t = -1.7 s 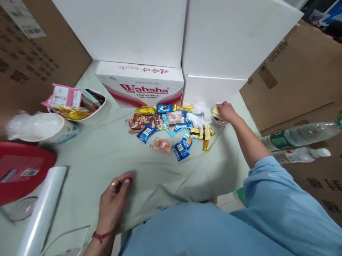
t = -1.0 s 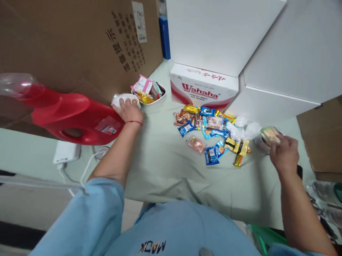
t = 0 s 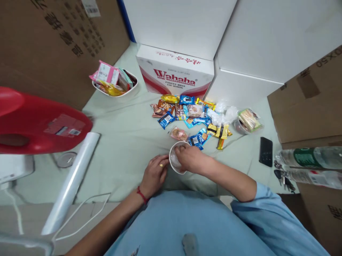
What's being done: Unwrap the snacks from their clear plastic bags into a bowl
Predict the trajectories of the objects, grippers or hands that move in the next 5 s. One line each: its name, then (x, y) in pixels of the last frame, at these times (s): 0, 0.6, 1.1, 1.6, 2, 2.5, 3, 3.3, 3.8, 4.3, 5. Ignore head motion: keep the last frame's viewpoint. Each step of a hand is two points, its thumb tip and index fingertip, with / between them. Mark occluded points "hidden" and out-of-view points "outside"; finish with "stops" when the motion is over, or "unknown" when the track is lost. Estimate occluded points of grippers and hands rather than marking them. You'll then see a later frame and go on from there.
round white paper bowl: (179, 157) (186, 154) stops
white plastic container: (116, 85) (116, 85) (116, 85) (116, 85) (116, 85) (116, 85) (116, 85) (116, 85) (116, 85) (113, 82) (165, 111)
crumpled clear plastic wad: (177, 158) (185, 149) (221, 103) (225, 99) (223, 103) (225, 101) (221, 105) (223, 105) (221, 108) (225, 105) (225, 105)
pile of assorted snack packets: (190, 119) (190, 119) (190, 119) (190, 119) (190, 116) (186, 118) (181, 117) (180, 119) (183, 116) (182, 119) (182, 119)
pink snack packet: (106, 73) (106, 73) (106, 73) (106, 73) (106, 73) (106, 73) (106, 73) (106, 73) (106, 73) (103, 73) (160, 91)
mint green snack packet: (126, 78) (126, 78) (126, 78) (126, 78) (126, 78) (126, 78) (126, 78) (126, 78) (126, 78) (124, 76) (169, 106)
left hand: (165, 167)/(172, 162) (168, 162)/(175, 155) (162, 162)/(169, 159) (156, 139)/(161, 138) (221, 130)/(221, 129) (210, 138)/(215, 137) (220, 136)/(224, 132) (207, 126)/(213, 124) (197, 117)/(202, 117) (133, 95)/(127, 94) (156, 125)/(154, 123)
right hand: (179, 166)/(176, 151) (188, 161)/(181, 143) (223, 109)/(227, 94) (219, 118)/(216, 112) (224, 107)/(222, 103) (221, 120)/(217, 111) (228, 108)/(221, 104) (232, 108)/(225, 105) (225, 118)/(216, 106) (232, 151)/(228, 149) (232, 158)/(228, 155)

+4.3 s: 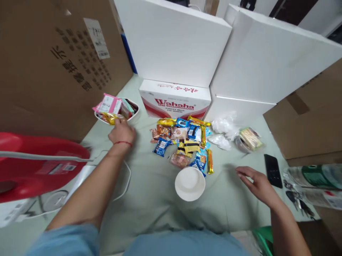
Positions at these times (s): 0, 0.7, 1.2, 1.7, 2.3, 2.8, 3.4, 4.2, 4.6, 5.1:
round white paper bowl: (190, 183) (190, 183) (190, 183) (190, 183) (190, 183) (190, 183) (190, 183) (190, 183) (194, 182) (214, 193)
white plastic container: (118, 112) (166, 138) (152, 128) (81, 140) (110, 83) (125, 100) (125, 122) (116, 137) stops
clear plastic wrap sheet: (220, 142) (220, 142) (220, 142) (220, 142) (220, 142) (220, 142) (220, 142) (233, 148) (239, 174) (230, 180)
pink snack packet: (109, 105) (162, 119) (172, 122) (179, 124) stops
mint green snack packet: (128, 105) (171, 132) (165, 144) (158, 157) stops
dark brown snack bar: hidden (178, 133) (167, 136) (156, 140) stops
left hand: (136, 123)/(130, 122) (159, 155)/(157, 153) (144, 149)/(138, 156) (111, 178)/(104, 170) (119, 106)/(115, 105) (136, 116)/(132, 116) (131, 146)/(130, 143) (147, 213)/(157, 200) (186, 196)/(194, 195) (203, 211)/(215, 213)
right hand: (240, 176)/(235, 173) (241, 183)/(235, 180) (243, 192)/(237, 189) (234, 183)/(229, 181) (239, 189)/(235, 187) (242, 195)/(239, 193) (241, 195)/(237, 192) (231, 151)/(231, 152) (249, 179)/(251, 177) (227, 211)/(219, 198)

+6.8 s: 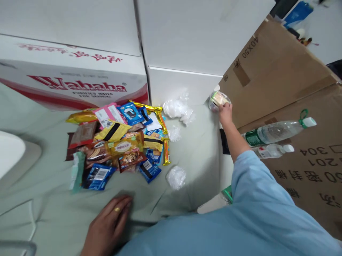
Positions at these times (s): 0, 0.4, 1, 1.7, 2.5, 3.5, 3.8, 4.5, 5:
clear plastic wrap sheet: (176, 177) (176, 177) (172, 176) (149, 190) (127, 207) (152, 199) (149, 184) (154, 186) (153, 195)
small clear plastic wrap piece: (188, 117) (188, 117) (188, 117) (188, 117) (197, 121) (193, 122) stops
left hand: (129, 209)/(133, 201) (138, 192)/(141, 187) (165, 183)/(169, 183) (134, 186)/(131, 185) (108, 201)/(104, 196) (136, 190)/(135, 188) (128, 189)/(131, 187) (135, 187)/(133, 187) (108, 197)/(104, 195)
right hand: (219, 108)/(218, 109) (216, 109)/(213, 108) (185, 174)/(183, 169) (157, 202)/(161, 171) (198, 114)/(207, 111) (155, 182)/(156, 183) (156, 174)/(160, 178) (168, 169)/(167, 166) (182, 173)/(183, 166)

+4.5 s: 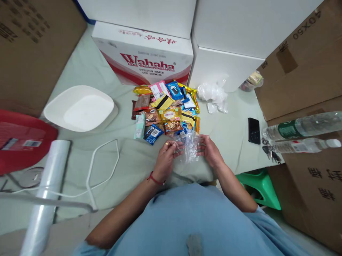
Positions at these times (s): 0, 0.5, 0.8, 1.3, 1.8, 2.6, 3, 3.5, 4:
clear plastic wrap sheet: (189, 146) (187, 154) (180, 160) (171, 156) (180, 163) (195, 160) (194, 155) (197, 159) (176, 168)
left hand: (178, 141)/(174, 144) (159, 144)/(155, 144) (161, 146)/(156, 144) (152, 156)/(136, 140) (158, 176)/(168, 171) (155, 166)/(170, 152) (154, 155)/(168, 148) (179, 163)/(185, 165) (169, 158)/(169, 145)
right hand: (202, 136)/(197, 136) (211, 143)/(211, 140) (196, 161)/(197, 142) (178, 162)/(183, 146) (189, 148)/(191, 150) (215, 142)/(214, 136) (189, 182)/(181, 167) (171, 163)/(168, 152) (182, 160)/(177, 148)

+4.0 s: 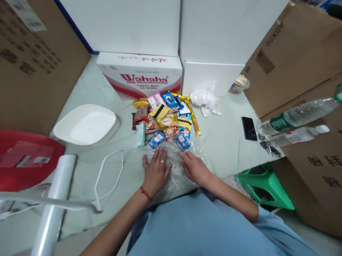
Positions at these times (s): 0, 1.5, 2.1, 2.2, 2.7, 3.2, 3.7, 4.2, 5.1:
clear plastic wrap sheet: (177, 171) (176, 177) (170, 178) (170, 177) (174, 160) (172, 159) (163, 156) (171, 162) (182, 158)
yellow snack packet: (168, 121) (175, 163) (173, 164) (175, 164) (176, 162) (176, 162) (178, 160) (173, 162) (179, 159)
left hand: (170, 162)/(169, 150) (170, 172)/(167, 154) (149, 178)/(158, 162) (147, 191)/(163, 176) (149, 172)/(152, 172) (138, 172)/(142, 164) (174, 163)/(177, 161) (149, 159)/(146, 156) (176, 169)/(184, 160)
right hand: (183, 162)/(177, 152) (182, 169)/(175, 157) (179, 168)/(173, 158) (184, 174)/(178, 162) (199, 168)/(195, 168) (183, 143)/(182, 131) (177, 155)/(173, 154) (176, 171)/(167, 170) (196, 155)/(195, 155)

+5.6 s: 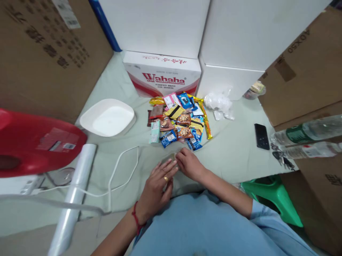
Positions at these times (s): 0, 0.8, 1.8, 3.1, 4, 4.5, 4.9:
white plastic container: (107, 117) (106, 111) (198, 174) hidden (245, 108) stops
clear plastic wrap sheet: (172, 159) (195, 148) (197, 165) hidden (248, 112) stops
yellow snack packet: (173, 160) (195, 149) (197, 166) hidden (248, 112) stops
clear plastic wrap sheet: (219, 114) (219, 114) (219, 114) (219, 114) (199, 145) (193, 149) (186, 145)
left hand: (171, 179)/(182, 170) (132, 128)/(136, 129) (195, 185)/(199, 183) (176, 169)/(181, 171) (199, 154)/(196, 147) (184, 145)/(182, 149) (180, 146)/(178, 148)
right hand: (176, 161)/(176, 162) (202, 153)/(195, 146) (194, 159)/(193, 159) unknown

